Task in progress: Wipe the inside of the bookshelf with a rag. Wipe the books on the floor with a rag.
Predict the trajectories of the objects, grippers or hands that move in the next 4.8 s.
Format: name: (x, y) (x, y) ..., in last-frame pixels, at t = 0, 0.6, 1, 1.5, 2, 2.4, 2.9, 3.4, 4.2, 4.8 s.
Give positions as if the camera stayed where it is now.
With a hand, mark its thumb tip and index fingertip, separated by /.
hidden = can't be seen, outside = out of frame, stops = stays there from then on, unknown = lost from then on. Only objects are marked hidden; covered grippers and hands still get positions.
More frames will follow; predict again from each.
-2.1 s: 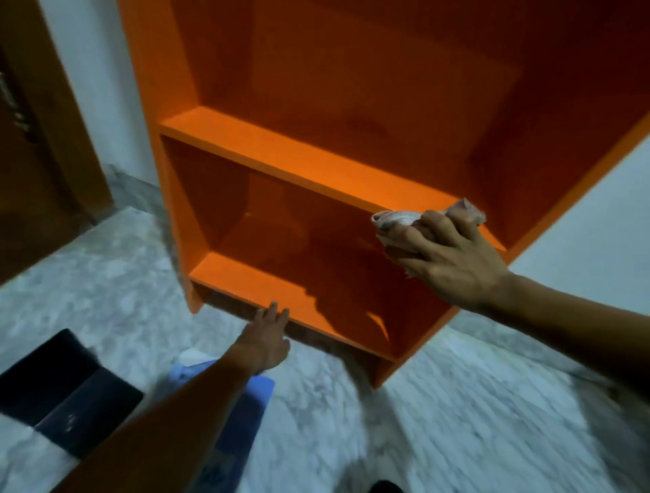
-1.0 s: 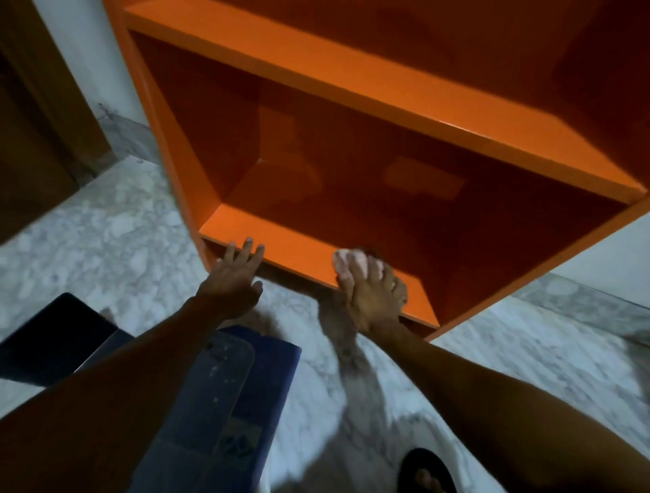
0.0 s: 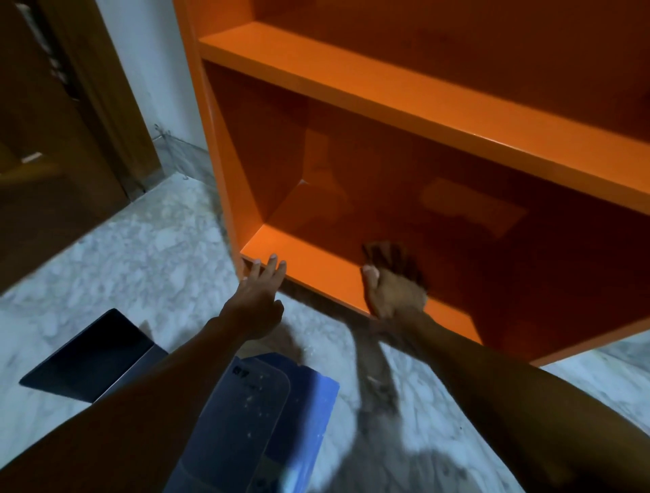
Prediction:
pale striped rag: (380, 258) (319, 204) (276, 218) (304, 290) (433, 361) (446, 393) (425, 381) (528, 177) outside hidden
blue math textbook: (254, 432) (254, 432) (254, 432) (254, 432) (254, 432) outside outside hidden (173, 333) outside
left hand: (279, 296)/(280, 259) (241, 241)/(247, 216) (231, 251)/(238, 224) (237, 261)/(241, 229) (238, 430)/(203, 386) (227, 450)/(193, 425) (200, 394)/(202, 376) outside outside (84, 261)/(155, 295)
right hand: (368, 267)/(371, 252) (323, 225)/(315, 196) (261, 238)/(269, 222) (313, 316)/(318, 315) (459, 394)/(460, 388) (468, 409)/(448, 381) (453, 379)/(432, 372) (526, 210)/(540, 183) outside unknown

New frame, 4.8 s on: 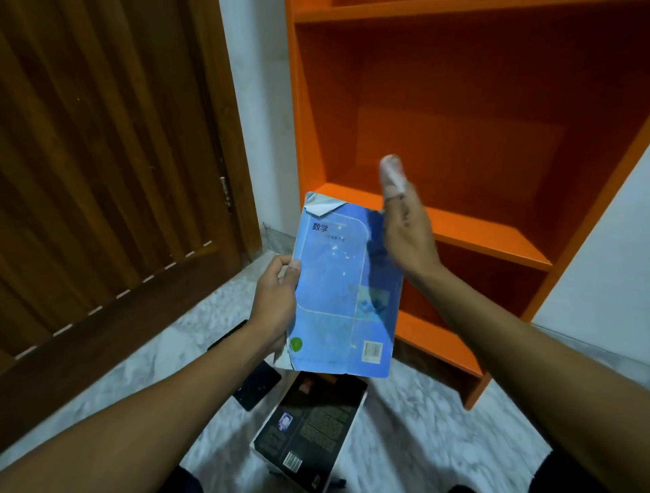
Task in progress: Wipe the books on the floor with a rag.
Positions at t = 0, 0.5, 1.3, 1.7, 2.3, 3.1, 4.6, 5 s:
pale striped rag: (392, 177) (338, 214) (364, 362) (381, 342) (364, 288) (345, 224) (280, 290) (308, 369)
blue math textbook: (343, 288) (333, 281) (303, 252) (311, 273) (302, 281) (309, 302) (286, 281) (268, 278)
left hand: (299, 258)/(307, 268) (305, 249)/(314, 253) (249, 238)/(260, 243) (257, 249)/(267, 255) (313, 277)/(288, 245) (284, 258)/(294, 242) (260, 260)/(271, 253) (226, 249)/(242, 242)
right hand: (387, 185)/(383, 162) (342, 246)/(335, 214) (377, 364)/(358, 372) (340, 303)/(334, 299) (322, 323)/(316, 320) (363, 247)/(350, 204) (287, 314)/(273, 287) (295, 339)/(300, 344)

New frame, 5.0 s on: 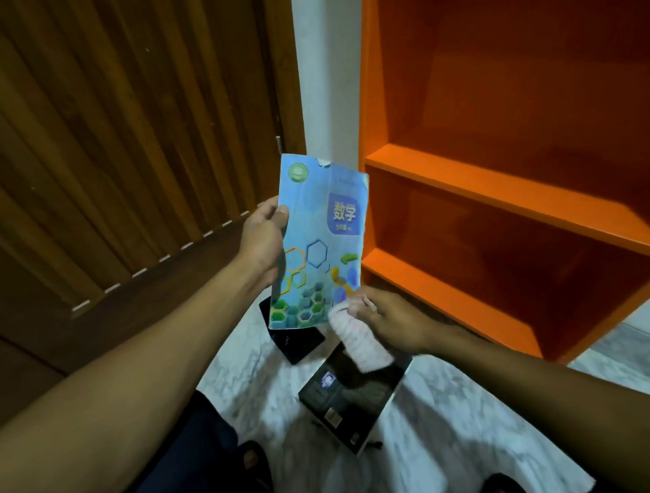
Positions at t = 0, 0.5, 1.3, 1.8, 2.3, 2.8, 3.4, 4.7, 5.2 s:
pale striped rag: (359, 336) (395, 290) (480, 135) (483, 131) (483, 148) (463, 215) (397, 304) (431, 295) (469, 140)
blue math textbook: (319, 242) (354, 218) (437, 63) (442, 53) (432, 50) (427, 64) stops
black Cyber Law book: (351, 399) (351, 399) (351, 399) (351, 399) (351, 399) (351, 399) (351, 399) (375, 248) (414, 223)
left hand: (283, 208)/(300, 202) (302, 188)/(309, 175) (369, 121)/(366, 123) (395, 110)/(397, 109) (399, 107)/(398, 102) (371, 161)/(376, 155) (347, 383)/(327, 359) (336, 237)/(341, 236) (363, 223)/(367, 217)
right hand: (347, 305)/(351, 311) (392, 241)/(384, 229) (484, 71)/(495, 73) (488, 73)/(485, 94) (486, 93)/(483, 112) (450, 189)/(453, 181) (389, 278)/(389, 281) (442, 277)/(425, 260) (475, 181)/(462, 147)

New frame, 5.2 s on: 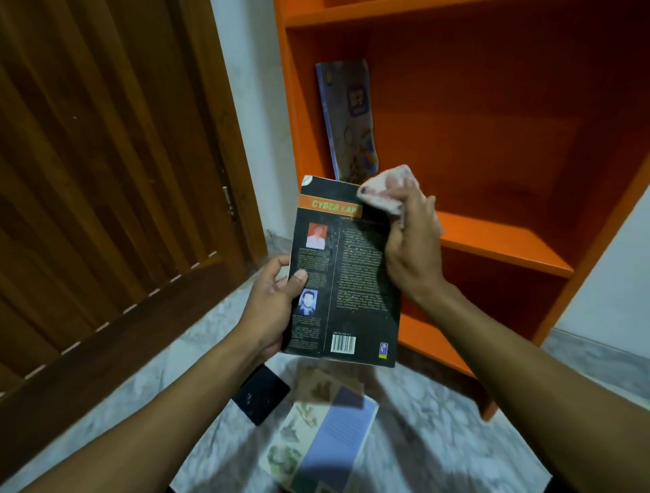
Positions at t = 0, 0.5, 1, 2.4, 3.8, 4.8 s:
pale striped rag: (388, 189) (332, 314) (414, 181) (371, 337) (411, 189) (363, 308)
black Cyber Law book: (345, 272) (292, 251) (338, 283) (293, 259) (315, 308) (282, 296)
left hand: (304, 272)/(308, 266) (260, 258)/(264, 256) (294, 271)/(302, 278) (251, 253)/(262, 256) (283, 263)/(285, 246) (236, 249)/(251, 247)
right hand: (399, 225)/(382, 196) (338, 320)/(319, 318) (429, 183)/(425, 189) (332, 289)/(330, 294) (414, 189)/(408, 184) (366, 272)/(349, 282)

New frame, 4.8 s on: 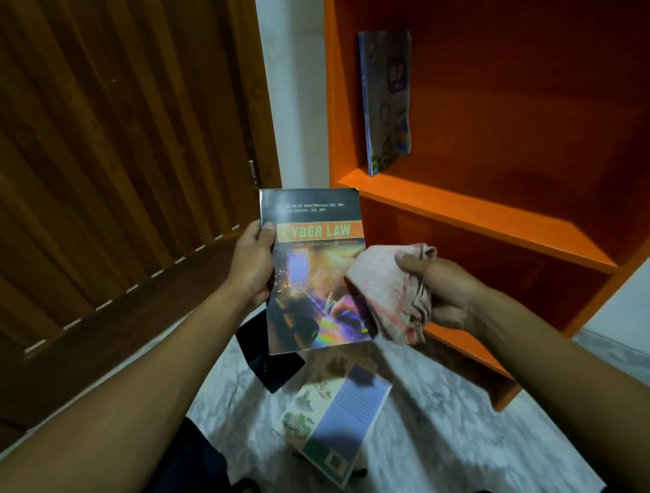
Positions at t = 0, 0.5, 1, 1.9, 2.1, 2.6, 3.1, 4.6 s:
pale striped rag: (392, 288) (375, 225) (325, 299) (407, 311) (431, 275) (478, 164) (478, 170) (394, 316)
black Cyber Law book: (315, 269) (378, 307) (315, 255) (364, 227) (404, 160) (459, 43) (436, 61) (403, 104)
left hand: (269, 221)/(284, 220) (337, 242)/(352, 236) (266, 231)/(281, 233) (307, 236)/(311, 216) (324, 231)/(326, 220) (386, 131)/(384, 127) (376, 138)/(376, 124) (315, 421)/(294, 394)
right hand: (398, 253)/(379, 262) (348, 252)/(328, 227) (317, 321)/(298, 328) (382, 259)/(375, 259) (408, 221)/(400, 225) (486, 96)/(502, 90) (479, 115)/(479, 131) (397, 298)/(388, 290)

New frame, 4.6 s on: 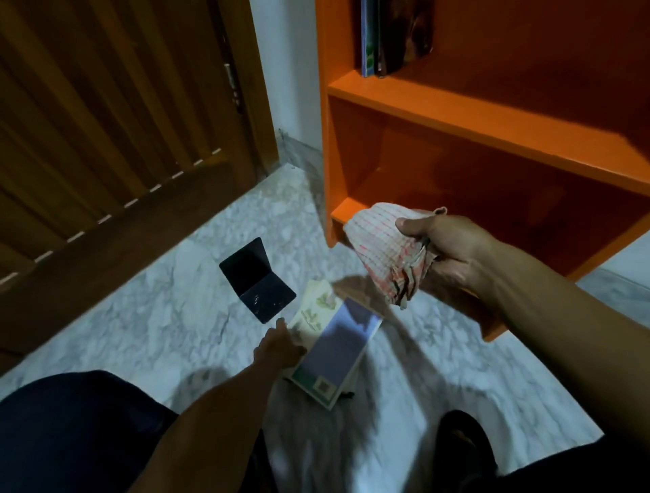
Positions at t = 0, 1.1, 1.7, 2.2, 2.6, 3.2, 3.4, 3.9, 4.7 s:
pale striped rag: (389, 249) (480, 141) (357, 218) (403, 192) (400, 130) (336, 222) (361, 225) (393, 251) (413, 219)
lavender and green garden pond book: (331, 342) (351, 186) (318, 140) (336, 179) (405, 182) (335, 115) (311, 109) (327, 125) (330, 206)
left hand: (304, 351)/(284, 325) (280, 189)/(295, 188) (260, 176)/(268, 170) (273, 183)/(284, 183) (319, 184)/(332, 183) (276, 162)/(284, 155) (257, 159)/(265, 151) (269, 168)/(270, 159) (289, 183)/(281, 159)
right hand: (393, 229)/(384, 220) (505, 126)/(501, 125) (344, 241)/(343, 240) (434, 159)/(433, 155) (369, 169)/(363, 128) (317, 249)/(305, 231) (368, 215)/(371, 206) (370, 196)/(393, 210) (429, 160)/(406, 185)

